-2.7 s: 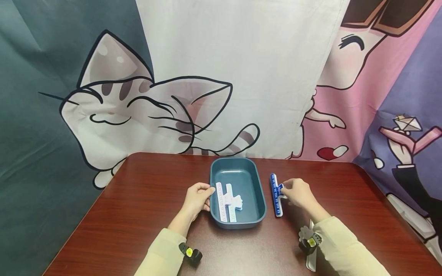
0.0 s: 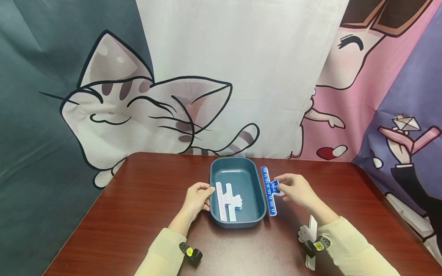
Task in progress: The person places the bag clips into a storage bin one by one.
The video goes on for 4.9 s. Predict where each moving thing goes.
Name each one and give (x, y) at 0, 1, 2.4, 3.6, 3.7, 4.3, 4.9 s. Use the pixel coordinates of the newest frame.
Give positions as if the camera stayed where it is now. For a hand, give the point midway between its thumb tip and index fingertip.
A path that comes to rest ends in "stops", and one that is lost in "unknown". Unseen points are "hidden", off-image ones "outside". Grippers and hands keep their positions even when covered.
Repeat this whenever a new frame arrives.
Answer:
dark blue bag clip: (269, 190) (262, 189) (255, 189) (248, 190) (248, 190) (246, 193) (246, 194)
right hand: (277, 184) (270, 183) (263, 182) (255, 184) (255, 184) (252, 187) (251, 189)

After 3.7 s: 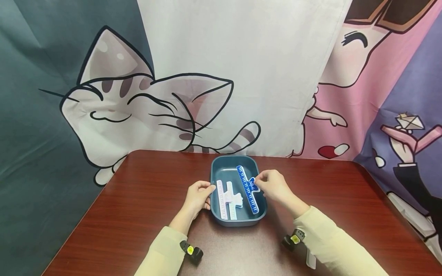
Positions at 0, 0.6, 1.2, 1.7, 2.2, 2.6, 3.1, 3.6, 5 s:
dark blue bag clip: (249, 189) (247, 192) (247, 193) (245, 195) (244, 196) stops
right hand: (256, 183) (253, 186) (252, 187) (249, 191) (247, 192) (245, 193) (245, 192) (245, 186) (253, 186)

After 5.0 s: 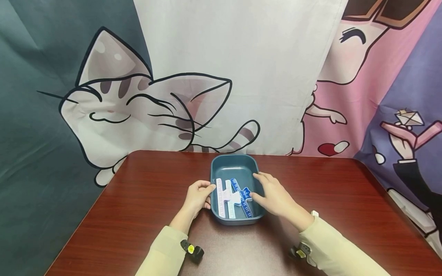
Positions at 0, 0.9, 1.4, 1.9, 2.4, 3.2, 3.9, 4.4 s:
right hand: (252, 185) (260, 187) (265, 190) (269, 193) (274, 197) (288, 206) (296, 220) (301, 221)

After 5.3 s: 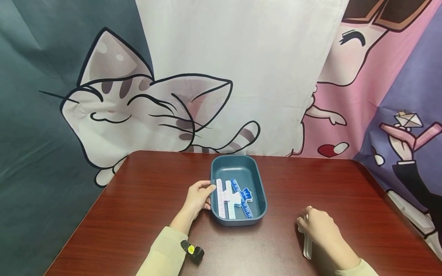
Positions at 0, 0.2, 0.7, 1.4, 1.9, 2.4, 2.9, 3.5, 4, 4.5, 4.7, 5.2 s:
black and cream bag clip: (307, 232) (306, 229) (305, 231) (303, 225) (305, 221) (306, 222) (301, 216) (294, 208) (290, 206) (287, 203) (285, 202) (283, 199)
right hand: (303, 221) (301, 219) (300, 222) (295, 220) (307, 207) (307, 209) (305, 205) (299, 199) (295, 197) (292, 195) (291, 193) (289, 189)

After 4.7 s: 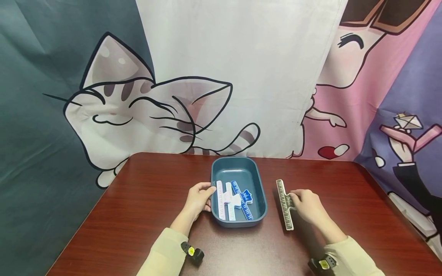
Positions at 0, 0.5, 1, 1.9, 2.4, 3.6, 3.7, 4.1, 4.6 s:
black and cream bag clip: (285, 204) (283, 201) (278, 199) (272, 197) (269, 196) (261, 189) (260, 189) (257, 186) (253, 187)
right hand: (291, 195) (289, 190) (284, 188) (277, 187) (274, 185) (266, 180) (266, 179) (263, 178) (258, 178)

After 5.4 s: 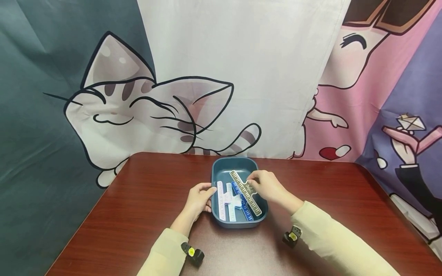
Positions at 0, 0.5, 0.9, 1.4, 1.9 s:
black and cream bag clip: (247, 192) (242, 195) (242, 198) stops
right hand: (247, 183) (243, 186) (241, 189) stops

